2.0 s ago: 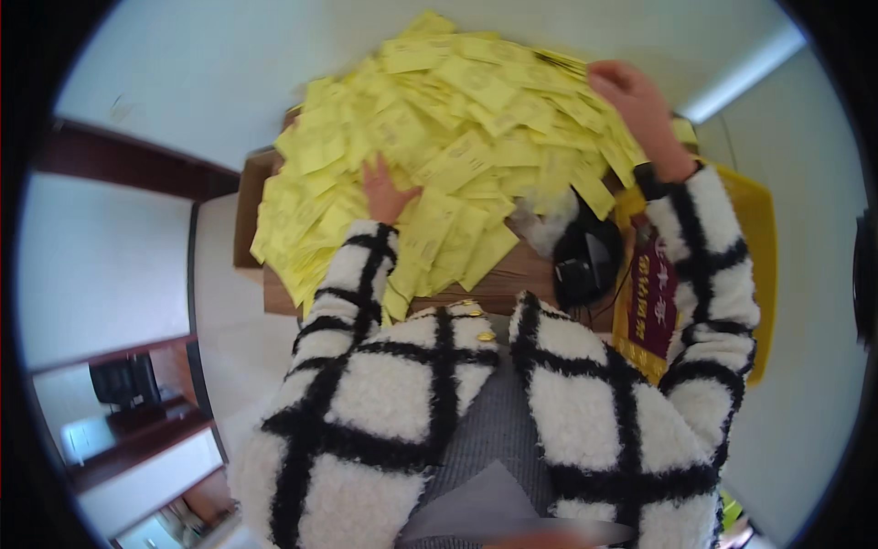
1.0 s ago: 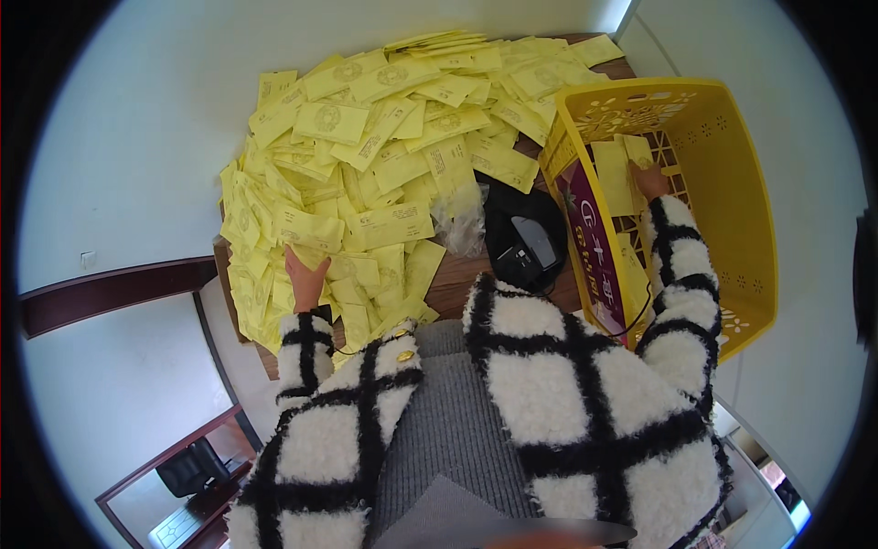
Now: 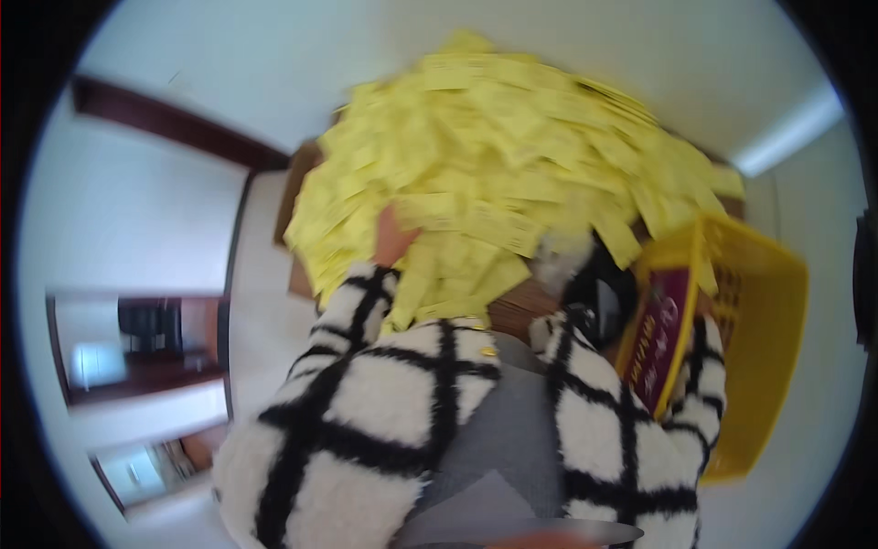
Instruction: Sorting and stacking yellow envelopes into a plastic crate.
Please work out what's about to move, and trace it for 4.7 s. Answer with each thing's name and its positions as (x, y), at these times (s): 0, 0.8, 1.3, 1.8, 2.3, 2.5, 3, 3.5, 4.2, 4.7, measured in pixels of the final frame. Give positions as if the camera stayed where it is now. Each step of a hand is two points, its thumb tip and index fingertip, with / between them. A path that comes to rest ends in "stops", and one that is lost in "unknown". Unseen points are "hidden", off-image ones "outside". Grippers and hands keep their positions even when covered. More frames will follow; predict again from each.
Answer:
small bunch of yellow envelopes: (705, 276) (724, 307) (769, 317) (661, 151) hidden hidden hidden hidden hidden hidden
bunch of yellow envelopes: (690, 383) (690, 383) (690, 383) (690, 383) (690, 383) (690, 383) (690, 383) (685, 418) (673, 401) (661, 398)
left hand: (419, 231)/(397, 201) (352, 275)/(315, 284) (345, 271)/(327, 285) (342, 285)/(347, 290) (357, 290)/(348, 274) (355, 262)/(343, 255) (358, 245)/(348, 238) (375, 243)/(367, 235) (358, 242)/(351, 234) (357, 239)/(352, 231)
right hand: (698, 293)/(701, 290) (710, 287)/(703, 287) (773, 328)/(773, 311) (676, 140)/(669, 143) (756, 196)/(747, 188) (780, 287)/(774, 285) (688, 377)/(692, 380) (671, 385)/(683, 388) (621, 369)/(638, 358) (606, 377)/(626, 357)

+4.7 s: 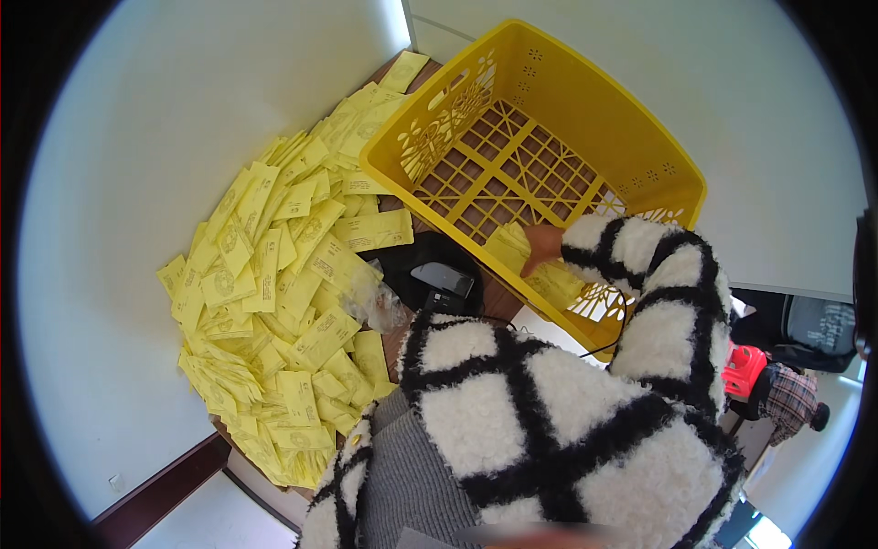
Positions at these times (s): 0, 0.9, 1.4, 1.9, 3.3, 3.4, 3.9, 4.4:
bunch of yellow envelopes: (535, 264) (327, 154) (255, 332) (236, 258) hidden hidden hidden hidden
red plastic stool: hidden hidden (446, 473) (450, 525) hidden hidden (394, 499) hidden
left hand: (316, 422)/(309, 421) (340, 463)/(332, 461) (355, 453)/(350, 464) (430, 496)/(438, 501) (316, 391)/(298, 389) (316, 391)/(303, 391) (312, 424)/(293, 418) (386, 415)/(344, 394)
right hand: (526, 276)/(521, 242) (461, 54)/(455, 37) (278, 268)/(280, 255) (307, 188)/(312, 190) (396, 364)/(380, 356) (391, 362)/(376, 353) (393, 356)/(381, 347) (406, 359)/(404, 352)

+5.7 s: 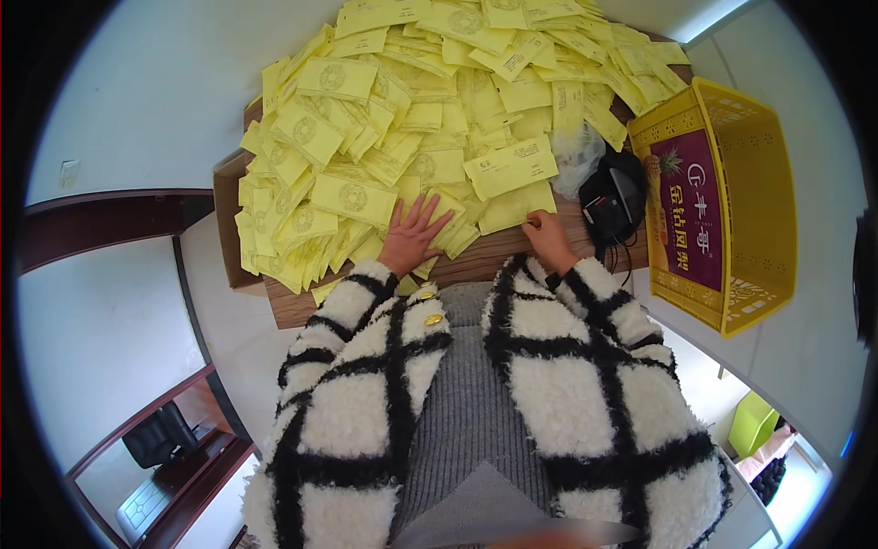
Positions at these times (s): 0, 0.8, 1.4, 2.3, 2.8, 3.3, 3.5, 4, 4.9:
yellow envelope: (517, 207) (481, 246) (512, 230) (488, 263) (488, 263) (488, 263) (488, 263) (488, 263) hidden
yellow envelope: hidden (430, 229) (415, 221) (537, 205) (492, 227) (498, 230) (496, 233) (493, 206) (487, 254)
left hand: (442, 255)/(453, 213) (425, 258)/(429, 216) (412, 238)/(405, 226) (494, 232)/(495, 201) (479, 235)/(480, 226) (467, 229)/(464, 231) (463, 218)/(461, 215) (494, 204)/(491, 189) (461, 241)/(464, 229)
right hand: (523, 225)/(527, 218) (497, 228)/(509, 227) (547, 216)/(548, 222) (580, 208)/(574, 203) (540, 206)/(544, 200) (530, 215)/(533, 204) (527, 232)/(531, 224) (509, 209)/(508, 198) (529, 238)/(539, 241)

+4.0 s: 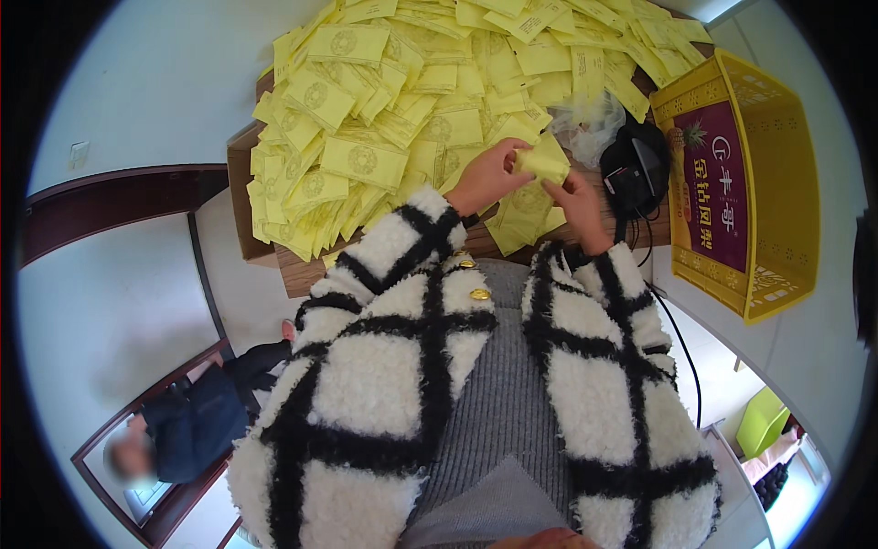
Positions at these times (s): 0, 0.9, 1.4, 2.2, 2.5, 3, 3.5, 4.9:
yellow envelope: (542, 165) (528, 221) (520, 232) (520, 232) (520, 232) (520, 232) (520, 232) hidden
yellow envelope: hidden hidden (464, 209) (486, 208) (497, 212) (502, 190) (522, 158) (530, 223)
left hand: (530, 175)/(527, 160) (490, 214)/(494, 202) (455, 233)/(438, 205) (457, 212)/(454, 202) (464, 211)/(472, 206) (479, 186)/(460, 161) (514, 157)/(504, 129) (502, 174)/(485, 136)
right hand: (545, 183)/(543, 172) (561, 217)/(571, 222) (566, 208)/(574, 207) (547, 193)/(544, 201) (522, 206)/(521, 187) (526, 204)/(531, 172) (553, 189)/(560, 166) (570, 205)/(570, 210)

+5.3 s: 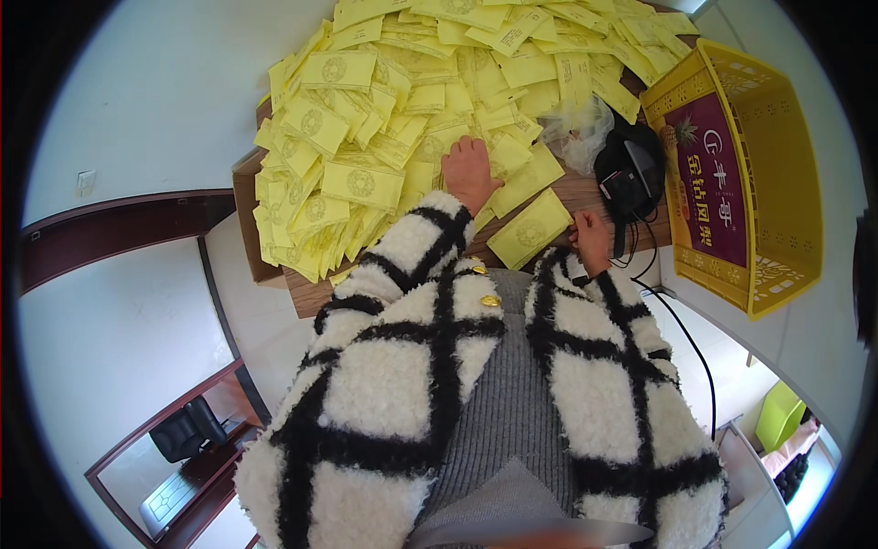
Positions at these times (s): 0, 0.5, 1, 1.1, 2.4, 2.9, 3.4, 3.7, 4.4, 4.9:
yellow envelope: (502, 155) (504, 157) (509, 143) (495, 136) (514, 202) (520, 210) (528, 217) (525, 224) stops
left hand: (498, 180)/(480, 151) (498, 181)/(479, 154) (502, 169)/(487, 150) (499, 158)/(487, 147) (493, 193)/(493, 183) (512, 194)/(510, 175) (510, 225)/(513, 215) (508, 239)/(503, 213) (502, 209)/(489, 181) (505, 191)/(492, 182)
right hand: (577, 213)/(574, 218) (577, 212)/(574, 219) (576, 212)/(573, 218) (576, 211)/(574, 218) (548, 217)/(549, 215) (532, 207)/(531, 198) (567, 202)/(565, 206) (563, 220)/(569, 228) (569, 213)/(571, 220) (570, 214)/(571, 219)

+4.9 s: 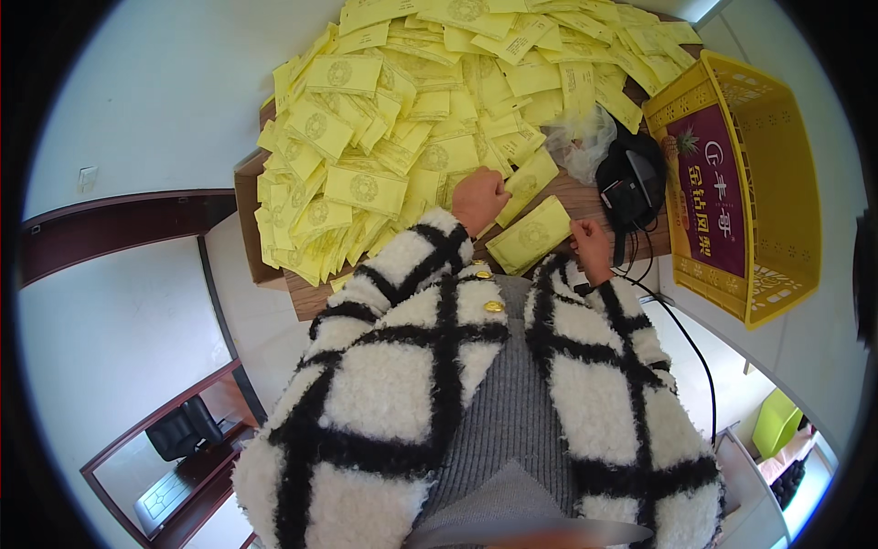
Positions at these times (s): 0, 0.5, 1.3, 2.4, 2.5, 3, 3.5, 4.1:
yellow envelope: (525, 185) (531, 186) (520, 181) (509, 233) (504, 229) (492, 207) (470, 202) (476, 213)
left hand: (509, 197)/(496, 189) (515, 211)/(509, 185) (518, 201)/(515, 194) (500, 263)/(491, 265) (499, 266)/(488, 264) (515, 270)/(503, 214) (498, 254)/(502, 207) (501, 238)/(507, 204)
right hand: (572, 222)/(573, 226) (575, 225)/(575, 229) (549, 215)/(545, 212) (561, 217)/(562, 209) (560, 217)/(561, 209) (550, 219)/(551, 211) (530, 243)/(527, 192) (528, 247)/(518, 205)

